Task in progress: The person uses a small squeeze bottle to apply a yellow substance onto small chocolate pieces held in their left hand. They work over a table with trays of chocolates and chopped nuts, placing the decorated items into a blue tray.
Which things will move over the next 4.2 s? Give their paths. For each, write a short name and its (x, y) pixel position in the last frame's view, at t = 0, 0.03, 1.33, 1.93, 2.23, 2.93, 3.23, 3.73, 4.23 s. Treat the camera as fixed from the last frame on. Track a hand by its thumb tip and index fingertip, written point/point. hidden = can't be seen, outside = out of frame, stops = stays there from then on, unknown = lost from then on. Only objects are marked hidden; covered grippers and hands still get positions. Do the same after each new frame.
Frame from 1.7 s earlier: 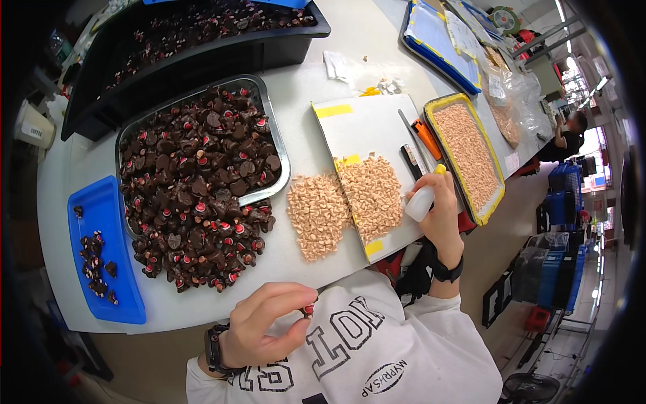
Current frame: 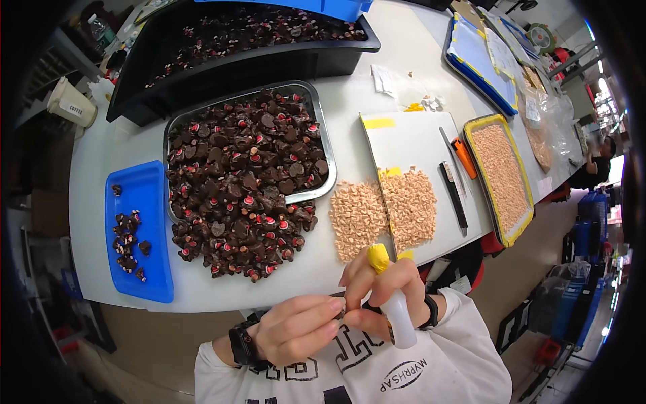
small squeeze bottle with yellow cap: (394, 303) (393, 303) (509, 366) (543, 352) (514, 355) (465, 354) (457, 346) hidden hidden
chocolate piece with red spot: (340, 313) (340, 314) hidden (132, 221) stops
left hand: (334, 323)/(333, 323) (334, 324)/(333, 324) (198, 203)/(213, 176) (123, 237)/(123, 227) (171, 284)/(164, 256) (198, 272)/(192, 260) (207, 264)/(202, 257) (281, 306)/(283, 293) (343, 280)/(351, 263)
right hand: (342, 318)/(378, 298) (341, 319)/(377, 299) outside/(477, 393) outside/(525, 390) unknown

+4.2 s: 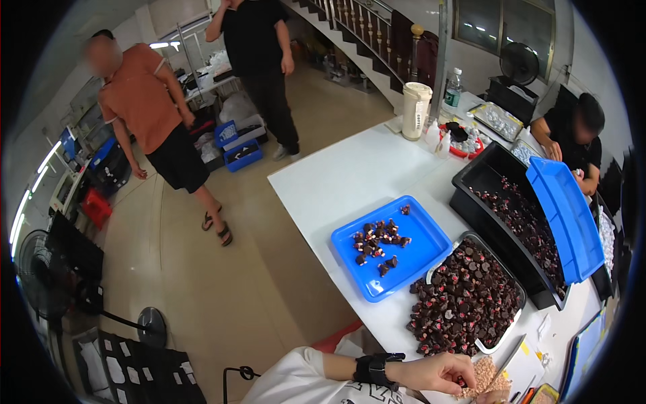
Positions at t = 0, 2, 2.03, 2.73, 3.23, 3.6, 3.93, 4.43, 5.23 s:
chocolate piece with red spot: hidden (444, 383) (444, 383) (443, 380) (438, 385) (436, 397) (431, 400) (430, 396) (425, 394)
thin metal tool: hidden (454, 389) (454, 389) (442, 382) (432, 378) (431, 380) (429, 383) (428, 386) hidden
left hand: (457, 391)/(469, 387) (432, 388)/(453, 373) (433, 388)/(452, 373) (436, 384)/(449, 372) (430, 390)/(446, 378) (428, 398)/(446, 393) (425, 399)/(442, 396) (423, 397)/(440, 392) (419, 399)/(432, 392)
right hand: outside outside/(465, 389) outside/(466, 389) outside outside/(457, 398) outside outside outside outside/(497, 403)

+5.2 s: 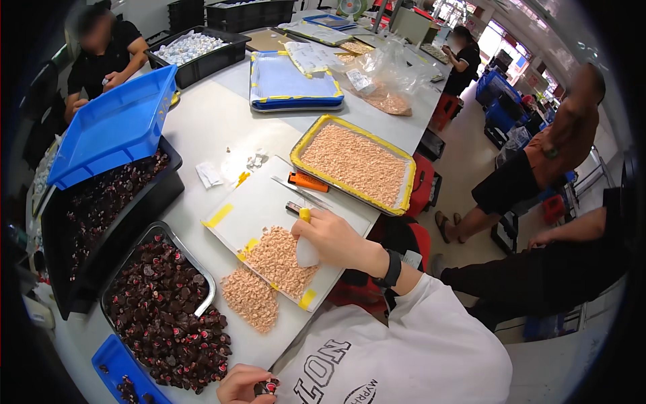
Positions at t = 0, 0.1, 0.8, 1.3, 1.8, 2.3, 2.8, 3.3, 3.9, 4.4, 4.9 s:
small squeeze bottle with yellow cap: (306, 244) (305, 243) (284, 365) (309, 351) (308, 352) (307, 355) (299, 348) (286, 351) (294, 356) (298, 356) (295, 365)
chocolate piece with red spot: (266, 388) (266, 388) (273, 377) (259, 369) (267, 370) (262, 370) (259, 387) hidden hidden hidden hidden
chocolate piece with red spot: hidden hidden hidden hidden hidden hidden hidden hidden hidden (200, 397) (249, 374)
left hand: (274, 396)/(265, 374) (274, 396)/(265, 374) (291, 392)/(261, 357) (269, 380)/(248, 356) (280, 383)/(256, 363) (276, 377)/(247, 362) (272, 390)/(244, 371) (214, 403)/(193, 393) (211, 393)/(199, 392) (209, 399)/(197, 394) (262, 382)/(246, 367)
right hand: (308, 247)/(300, 235) (308, 246)/(300, 234) (280, 370)/(263, 368) (280, 366)/(294, 363) (278, 360)/(285, 363) (279, 358)/(281, 363) (281, 374)/(296, 359) (314, 384)/(261, 354) (296, 384)/(251, 355) (296, 386)/(256, 360) (297, 390)/(254, 367)

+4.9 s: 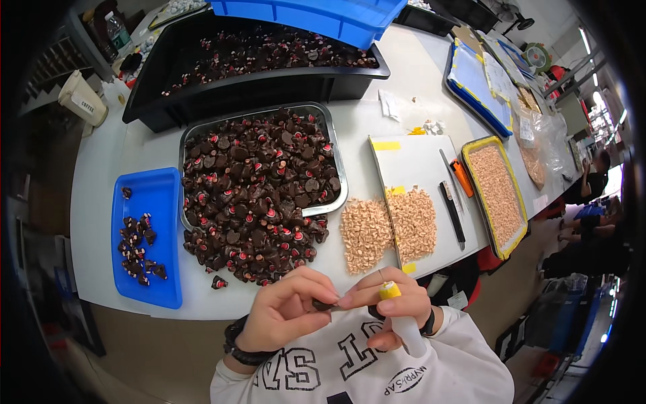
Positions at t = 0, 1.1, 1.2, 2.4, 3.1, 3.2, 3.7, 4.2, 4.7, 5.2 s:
small squeeze bottle with yellow cap: (404, 323) (402, 310) (401, 313) (422, 289) (369, 292) (392, 307) (383, 312) (380, 307) (378, 304) (397, 314)
chocolate piece with red spot: (323, 304) (326, 306) (332, 310) (313, 297) (320, 307) (332, 304) (340, 315) (343, 318) (342, 318) (340, 307)
left hand: (325, 319)/(333, 296) (321, 324)/(324, 287) (324, 327)/(333, 292) (310, 315)/(307, 282) (317, 323)/(319, 287) (329, 323)/(334, 285) (333, 331)/(343, 278) (330, 338)/(339, 281) (334, 336)/(337, 276) (336, 325)/(329, 264)
right hand: (365, 348)/(371, 305) (432, 333)/(361, 297) (423, 334)/(358, 303) (411, 295)/(391, 280) (363, 286)/(357, 276) (369, 307)/(365, 293) (354, 303)/(353, 288) (358, 301)/(358, 287) (356, 295)/(356, 281) (358, 289)/(375, 299)

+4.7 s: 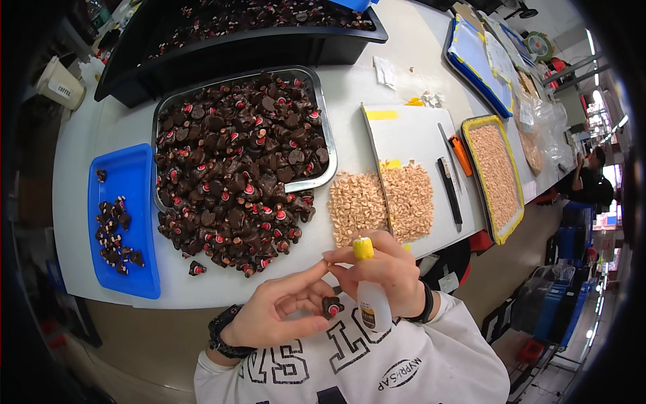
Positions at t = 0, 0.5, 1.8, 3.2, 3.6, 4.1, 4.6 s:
small squeeze bottle with yellow cap: (371, 293) (392, 305) (470, 286) (379, 308) (382, 295) (390, 295) (398, 306)
chocolate piece with red spot: (331, 307) (328, 296) (310, 290) (330, 304) (336, 302) (341, 299) (333, 293)
thin metal tool: hidden (341, 288) (288, 305) hidden hidden hidden hidden
left hand: (322, 327)/(325, 260) (324, 316)/(316, 248) (314, 300)/(317, 273) (333, 319)/(339, 286) (337, 316)/(339, 290) (340, 314)/(346, 286) (335, 312)/(335, 277)
right hand: (346, 282)/(347, 267) (348, 276)/(368, 288) (443, 260)/(476, 260) (339, 297)/(348, 295) (339, 292)/(354, 278) (350, 291)/(360, 288) (353, 293)/(378, 293)

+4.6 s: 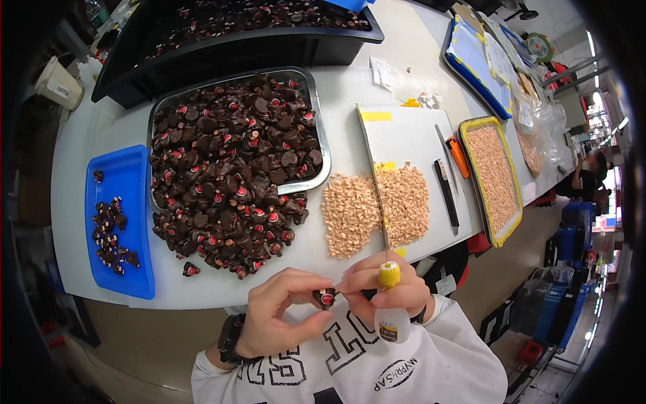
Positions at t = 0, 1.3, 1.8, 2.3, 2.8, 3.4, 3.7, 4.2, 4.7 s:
small squeeze bottle with yellow cap: (391, 311) (415, 304) (405, 299) (379, 326) (391, 317) (381, 319) (378, 317) (379, 319) (358, 271)
chocolate piece with red spot: (325, 297) (123, 215) stops
chocolate piece with red spot: (190, 269) (190, 269) (190, 270) (311, 300) (305, 303) (305, 301) (305, 301) (301, 300) (295, 302)
thin metal tool: hidden hidden hidden hidden (318, 296) (274, 309) (275, 308) (273, 310) (270, 309)
left hand: (328, 315)/(327, 280) (185, 297)/(168, 275) (200, 281)/(185, 264) (310, 321)/(303, 274) (301, 319)/(306, 284) (298, 322)/(299, 282) (300, 322)/(298, 283) (294, 320)/(287, 284) (295, 322)/(282, 287)
right hand: (345, 297)/(369, 297) (408, 341)/(399, 286) (395, 337)/(383, 285) (335, 335)/(341, 311) (398, 365)/(365, 296) (396, 348)/(334, 304) (386, 339)/(330, 302) (389, 340)/(336, 310) (353, 273)/(343, 260)

